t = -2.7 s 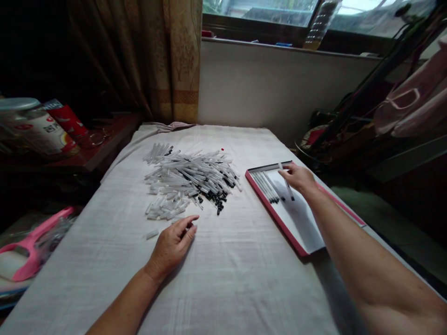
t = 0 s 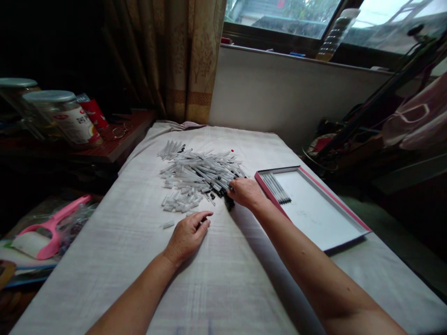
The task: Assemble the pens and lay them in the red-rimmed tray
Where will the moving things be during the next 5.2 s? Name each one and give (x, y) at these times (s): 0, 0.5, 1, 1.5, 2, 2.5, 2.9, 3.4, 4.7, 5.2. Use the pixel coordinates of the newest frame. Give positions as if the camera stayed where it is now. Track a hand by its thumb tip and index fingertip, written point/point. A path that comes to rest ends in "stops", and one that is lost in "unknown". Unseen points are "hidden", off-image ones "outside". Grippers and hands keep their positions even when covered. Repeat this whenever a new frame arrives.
clear pen barrel: hidden (230, 186) (237, 185) (211, 208) (204, 208) (207, 211) (210, 215) (212, 216) (210, 215) (207, 213)
thin black ink refill: hidden hidden hidden hidden (226, 196) (240, 195) (240, 199) (240, 200) (234, 202) (220, 205)
left hand: (208, 221)/(213, 215) (208, 222)/(213, 215) (208, 222)/(213, 216) (204, 219)/(207, 209) (201, 217)/(203, 207) (203, 219)/(206, 210) (205, 221)/(210, 213) (206, 222)/(211, 214) (206, 222)/(210, 214) (205, 221)/(207, 212)
right hand: (229, 189)/(232, 191) (232, 190)/(234, 192) (245, 184)/(244, 186) (221, 194)/(217, 200) (231, 203)/(229, 205) (249, 195)/(248, 197) (264, 184)/(265, 186) (264, 185)/(266, 187) (257, 189)/(257, 192) (231, 209)/(224, 201)

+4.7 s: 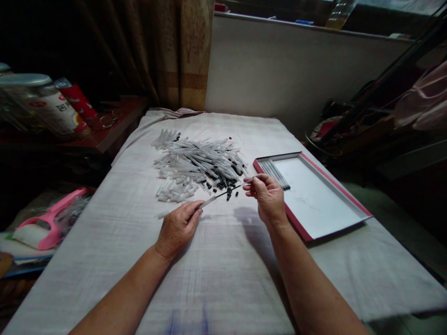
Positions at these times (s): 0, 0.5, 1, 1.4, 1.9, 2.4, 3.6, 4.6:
thin black ink refill: (228, 191) (214, 194) hidden hidden hidden hidden hidden hidden
small black end plug: hidden hidden (236, 194) (219, 198) (219, 203) stops
right hand: (252, 176)/(252, 180) (225, 198)/(218, 190) (238, 196)/(235, 194) (225, 204)/(216, 199) (222, 206)/(217, 204) (220, 206)/(223, 216) (223, 208)/(221, 207) (218, 202)/(224, 219)

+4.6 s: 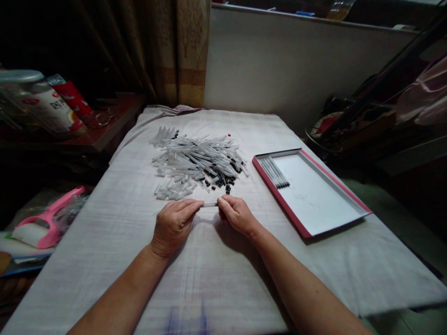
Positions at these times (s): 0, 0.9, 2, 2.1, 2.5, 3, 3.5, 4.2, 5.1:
clear pen barrel: (205, 205) (196, 200) (203, 206) (204, 207) (205, 207) (205, 212) (207, 213) (265, 166) (278, 171)
small black end plug: (218, 204) hidden hidden hidden hidden hidden hidden (245, 180) hidden
translucent pen cap: hidden hidden (227, 197) (227, 198) (225, 202) (220, 209) (216, 211) (285, 153) hidden
left hand: (197, 211)/(203, 204) (187, 194)/(186, 194) (202, 215)/(206, 203) (202, 216)/(207, 204) (203, 216)/(207, 206) (204, 219)/(207, 212) (204, 218)/(208, 213) (200, 207)/(201, 197) (201, 207)/(203, 201)
right hand: (216, 200)/(222, 217) (210, 198)/(211, 216) (231, 199)/(224, 196) (231, 200)/(223, 198) (230, 202)/(222, 201) (223, 210)/(219, 210) (219, 206)/(217, 210) (280, 153)/(275, 155) (271, 162)/(272, 159)

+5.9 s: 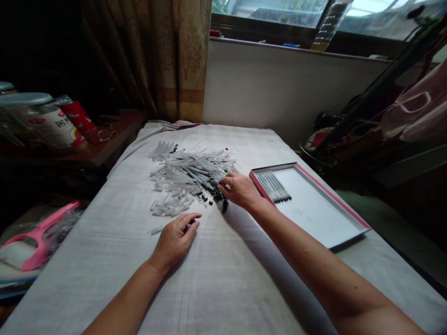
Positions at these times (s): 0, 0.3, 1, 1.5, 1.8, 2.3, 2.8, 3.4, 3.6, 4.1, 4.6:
clear pen barrel: hidden (213, 186) (199, 211) (195, 212) (195, 212) (195, 213) (197, 214) (197, 213) (197, 214) (196, 215) (204, 221)
thin black ink refill: hidden hidden hidden hidden (211, 187) (228, 195) (224, 202) (207, 206) hidden hidden hidden
small black end plug: hidden hidden hidden hidden hidden hidden hidden hidden hidden (215, 198) (221, 218)
left hand: (196, 223)/(201, 217) (196, 223)/(201, 217) (191, 221)/(194, 212) (189, 220)/(193, 212) (190, 220)/(193, 211) (189, 219)/(193, 212) (190, 220)/(195, 212) (193, 222)/(196, 213) (191, 221)/(195, 213) (190, 222)/(196, 212) (194, 228)/(203, 218)
right hand: (220, 184)/(221, 185) (215, 189)/(216, 189) (210, 197)/(209, 200) (218, 191)/(219, 191) (215, 190)/(215, 193) (248, 182)/(248, 184) (252, 187)/(252, 189) (213, 211)/(207, 207) (221, 204)/(215, 199) (218, 202)/(215, 202) (221, 220)/(219, 216)

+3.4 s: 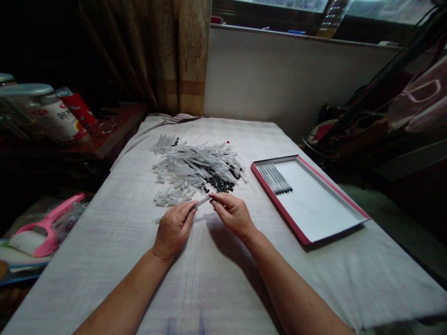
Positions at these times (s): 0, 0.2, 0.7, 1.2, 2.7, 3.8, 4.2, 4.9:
clear pen barrel: (199, 203) (199, 204) (198, 205) (207, 210) (206, 210) (210, 214) stops
small black end plug: hidden hidden (216, 189) (222, 208) (221, 208) stops
left hand: (196, 211)/(198, 203) (194, 211)/(197, 203) (193, 211)/(198, 202) (197, 217)/(205, 208) stops
right hand: (215, 201)/(209, 197) (223, 194)/(217, 191) (219, 193)/(217, 194) (223, 209)/(221, 206) (222, 208)/(222, 208) (223, 210)/(225, 222) (221, 213)/(221, 216) (222, 214)/(219, 215)

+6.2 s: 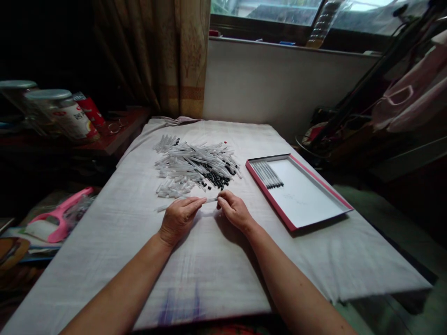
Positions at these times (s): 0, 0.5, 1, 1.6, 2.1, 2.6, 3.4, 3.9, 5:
clear pen barrel: (207, 200) (207, 205) (216, 187) (213, 197) (205, 202) (204, 203) (286, 167) (274, 174) (279, 175)
translucent pen cap: hidden hidden (161, 201) (187, 191) (190, 196) (193, 198) (278, 161) (269, 165) hidden
left hand: (199, 207)/(206, 200) (202, 209)/(207, 204) (164, 208)/(164, 208) (188, 188)/(187, 188) (194, 194)/(192, 193) (197, 195)/(194, 194) (184, 190)/(186, 187) (186, 192)/(187, 188) (188, 190)/(189, 188)
right hand: (218, 199)/(217, 203) (213, 204)/(211, 200) (228, 199)/(222, 197) (219, 203)/(216, 202) (214, 208)/(210, 207) (212, 208)/(206, 209) (289, 169)/(287, 168) (277, 171)/(274, 172) (243, 161)/(241, 162)

